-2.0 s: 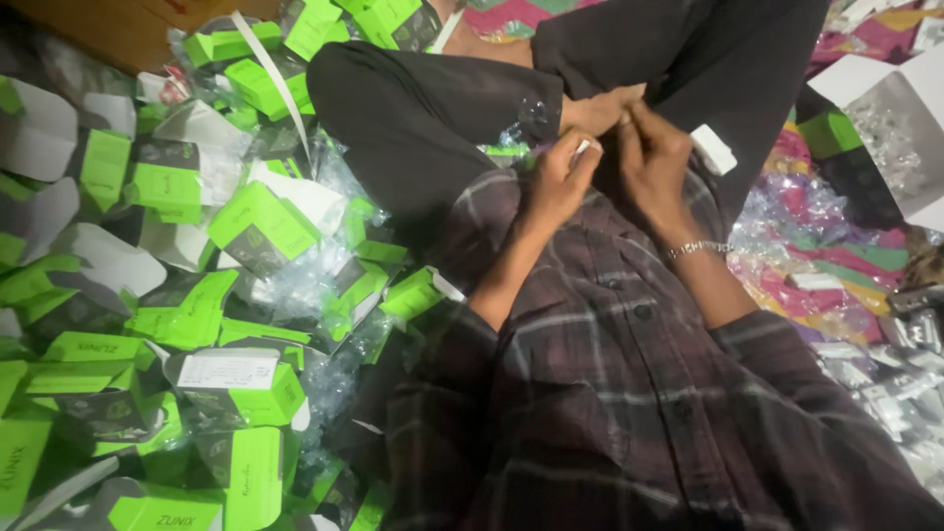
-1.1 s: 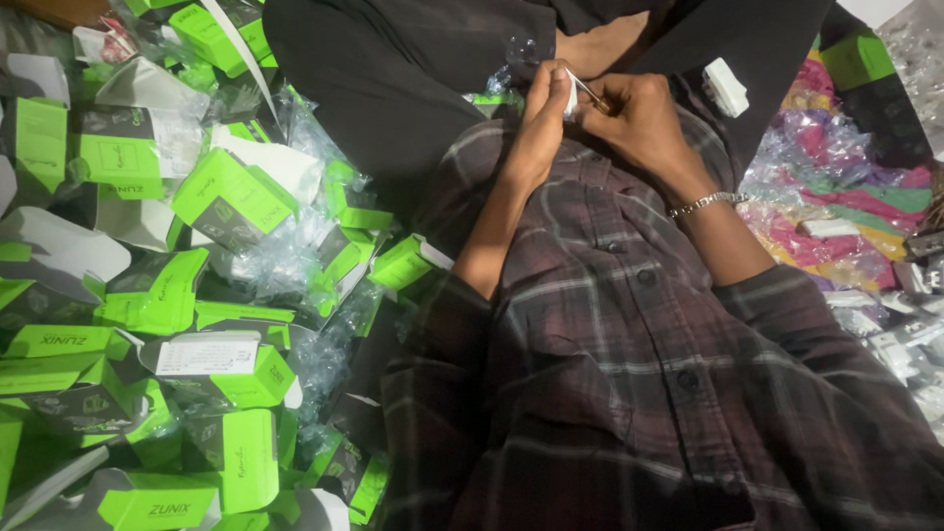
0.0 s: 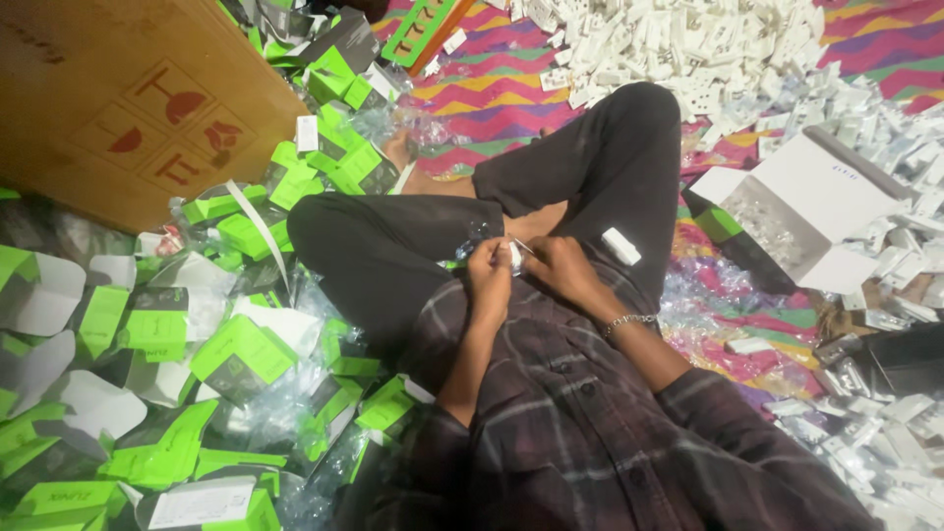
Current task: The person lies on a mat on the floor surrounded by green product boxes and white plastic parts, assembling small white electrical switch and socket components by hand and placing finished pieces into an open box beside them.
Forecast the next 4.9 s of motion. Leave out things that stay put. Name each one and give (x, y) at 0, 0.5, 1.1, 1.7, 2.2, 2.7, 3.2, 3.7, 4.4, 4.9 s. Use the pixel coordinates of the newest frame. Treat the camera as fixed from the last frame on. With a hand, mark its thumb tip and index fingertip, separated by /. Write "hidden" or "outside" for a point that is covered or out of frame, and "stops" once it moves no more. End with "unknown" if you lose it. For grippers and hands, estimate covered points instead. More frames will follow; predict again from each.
white switch module: (515, 257) (517, 257) (513, 247) (508, 247) (515, 242) (532, 241) (518, 252) (513, 252) (498, 242) (505, 251)
thin metal tool: (525, 248) (526, 247) (527, 239) (523, 237) (542, 224) (561, 211) (555, 211) (547, 215) (694, 224) (803, 231)
clear plastic wrapper: hidden hidden hidden hidden hidden (537, 232) (529, 235) (520, 229) stops
left hand: (505, 244)/(509, 241) (514, 245)/(520, 241) (518, 248)/(519, 244) (493, 240)/(507, 229) (523, 245)/(526, 233) (529, 249)/(526, 233) (513, 242)/(526, 234) (503, 235)/(522, 238) (506, 238)/(514, 245) (497, 240)/(505, 218)
right hand: (524, 261)/(527, 253) (526, 258)/(534, 261) (532, 250)/(535, 250) (513, 245)/(517, 244) (529, 229)/(529, 232) (544, 219)/(544, 224) (538, 217)/(538, 220) (525, 239)/(539, 225) (565, 236)/(570, 235) (778, 226)/(774, 226)

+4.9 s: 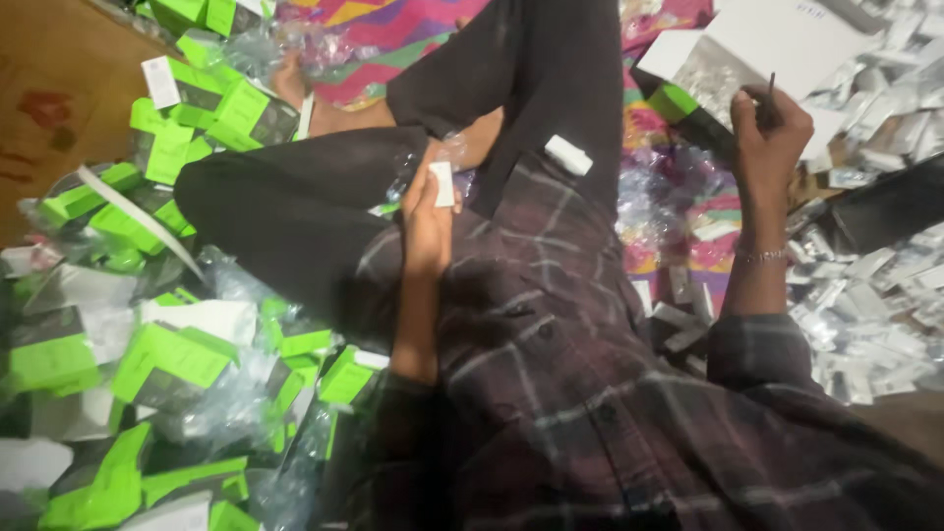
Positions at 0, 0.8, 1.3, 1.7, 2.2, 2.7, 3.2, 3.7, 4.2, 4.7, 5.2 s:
white switch module: (441, 184) (499, 244) hidden hidden hidden hidden hidden hidden hidden hidden hidden
white switch module: (568, 155) (568, 155) (556, 158) (431, 196) (442, 186) (442, 191) (435, 192) (456, 195) (453, 180) (448, 173) (460, 170)
thin metal tool: (769, 94) hidden hidden (446, 175) hidden hidden hidden (455, 183) (461, 154) (461, 153) (484, 138)
clear plastic wrapper: (450, 149) (351, 195) (275, 230) (278, 289) stops
left hand: (428, 173)/(434, 145) (471, 215)/(493, 206) (388, 189)/(309, 197) (400, 179)/(422, 158) (423, 172)/(440, 161) (435, 171)/(446, 175) (414, 176)/(427, 176) (442, 171)/(457, 166) (453, 172)/(453, 163) (448, 168)/(454, 159) (471, 171)/(463, 159)
right hand: (741, 94)/(736, 95) (507, 258)/(501, 233) (557, 182)/(569, 144) (462, 194)/(452, 163) (470, 206)/(441, 185) (473, 198)/(443, 183) (469, 225)/(461, 216) (462, 193)/(464, 188) (464, 173)/(470, 178) (453, 172)/(461, 173) (475, 149)/(481, 158)

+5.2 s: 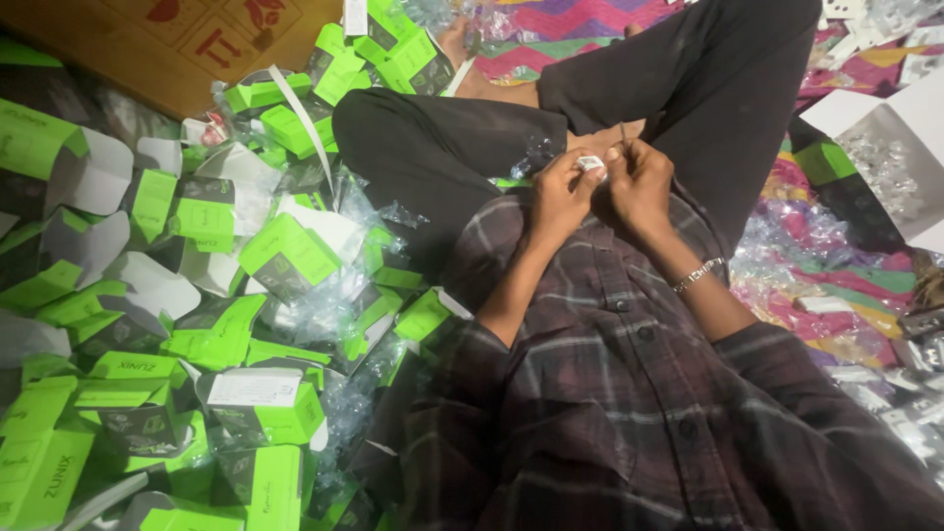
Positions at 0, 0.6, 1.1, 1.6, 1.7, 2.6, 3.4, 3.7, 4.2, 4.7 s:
white switch module: (590, 164) (591, 166) (578, 175) (584, 169) (583, 165) (597, 176) (580, 167) (574, 170) (587, 186) (595, 193)
thin metal tool: (624, 140) (624, 144) (614, 146) (620, 148) (619, 148) (657, 146) (609, 147) (617, 148) (616, 147) hidden
clear plastic wrapper: hidden (602, 158) (586, 164) (597, 158) (599, 157) (620, 147) (587, 163) (582, 164) (586, 156) (599, 158)
left hand: (601, 168)/(596, 155) (577, 158)/(583, 155) (570, 157)/(590, 155) (568, 159)/(584, 154) (594, 171)/(596, 161) (584, 177)/(591, 154) (572, 164)/(571, 149) (586, 166)/(582, 152) (576, 164)/(592, 143) (592, 177)/(603, 149)
right hand: (612, 148)/(613, 159) (608, 150)/(611, 156) (586, 164)/(592, 165) (598, 157)/(604, 166) (597, 160)/(602, 167) (629, 134)/(628, 148) (591, 162)/(586, 159) (594, 154)/(602, 173) (605, 146)/(606, 170) (617, 137)/(616, 165)

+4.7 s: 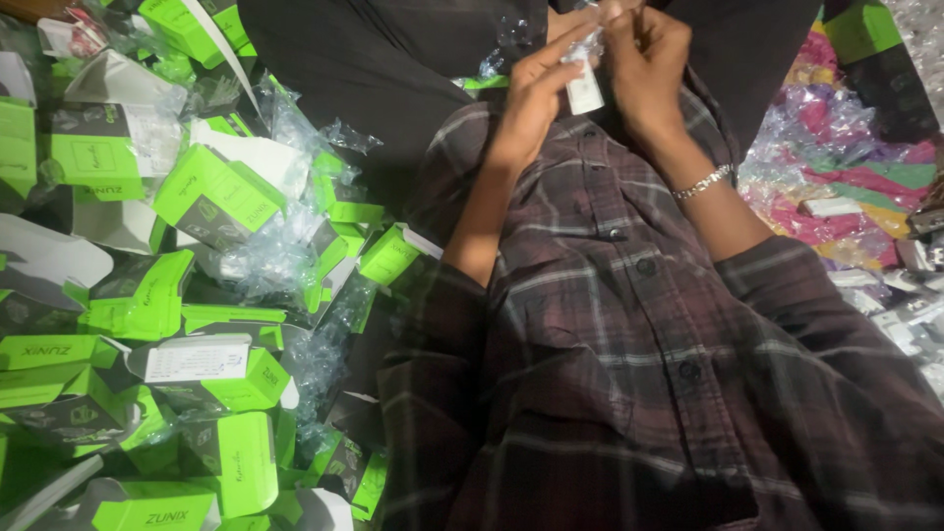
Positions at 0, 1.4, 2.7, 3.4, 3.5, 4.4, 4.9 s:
white switch module: (583, 87) (569, 94) (570, 111) (642, 77) outside hidden hidden
clear plastic wrapper: (588, 40) (571, 54) (567, 64) (505, 38) hidden hidden hidden
left hand: (580, 65)/(594, 26) (572, 54)/(587, 68) (568, 64)/(565, 69) (477, 41)/(507, 60) (458, 40)/(496, 53) (375, 68)/(401, 78) (472, 50)/(475, 68)
right hand: (612, 8)/(610, 47) (575, 51)/(568, 57) (685, 73)/(676, 68) (641, 44)/(650, 51) outside (845, 125)/(882, 119) (787, 237)/(824, 172)

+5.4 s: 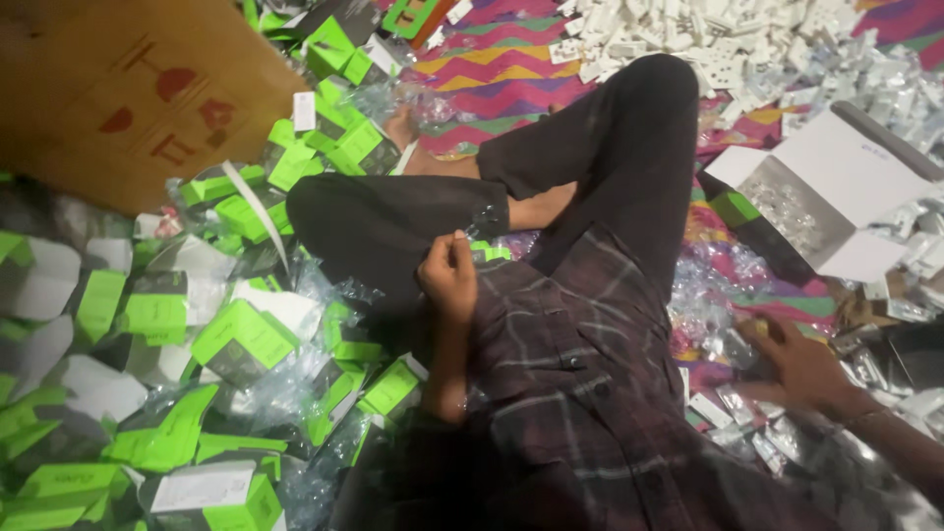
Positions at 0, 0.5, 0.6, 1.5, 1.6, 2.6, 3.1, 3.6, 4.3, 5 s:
white switch module: hidden hidden hidden hidden hidden hidden hidden (774, 316) (609, 219) (500, 247)
left hand: (460, 233)/(461, 241) (459, 233)/(462, 240) (460, 231)/(461, 238) (457, 237)/(459, 246) (453, 240)/(460, 249) (453, 241)/(459, 251) (460, 238)/(461, 245) (461, 236)/(462, 245) (513, 216)/(528, 208) (483, 216)/(494, 215)
right hand: (736, 392)/(732, 321) (749, 425)/(733, 370) (748, 427)/(726, 370) (745, 328)/(760, 305) (772, 271)/(787, 281) (729, 280)/(743, 282) (701, 276)/(712, 251) (807, 267)/(755, 279) (614, 210)/(615, 198) (528, 255)/(518, 242)

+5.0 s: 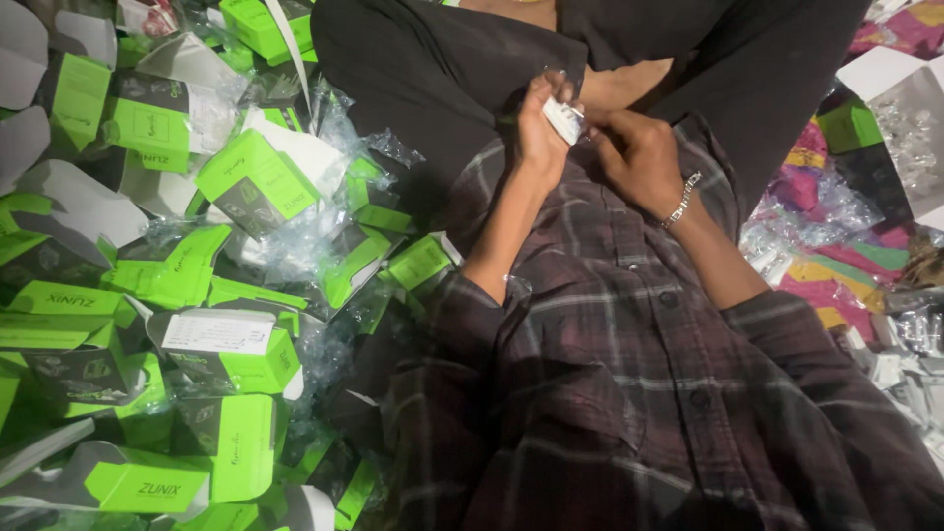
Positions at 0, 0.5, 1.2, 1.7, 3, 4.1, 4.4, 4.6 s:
white switch module: (562, 119) (574, 123) (566, 113) (570, 122) (583, 111) (571, 109) (560, 110) (558, 108)
thin metal tool: hidden hidden hidden (585, 110) (619, 67) (580, 99) stops
left hand: (546, 78)/(559, 79) (567, 81)/(582, 80) (548, 72)/(564, 58) (562, 80)/(579, 64) (570, 87)/(592, 93) (559, 96)/(568, 83) (548, 91)/(559, 79) (541, 92)/(551, 81)
right hand: (597, 135)/(589, 116) (591, 141)/(593, 130) (579, 123)/(588, 98) (575, 132)/(582, 108) (614, 90)/(611, 91) (578, 122)/(596, 121) (579, 119)/(595, 111) (583, 116)/(589, 102)

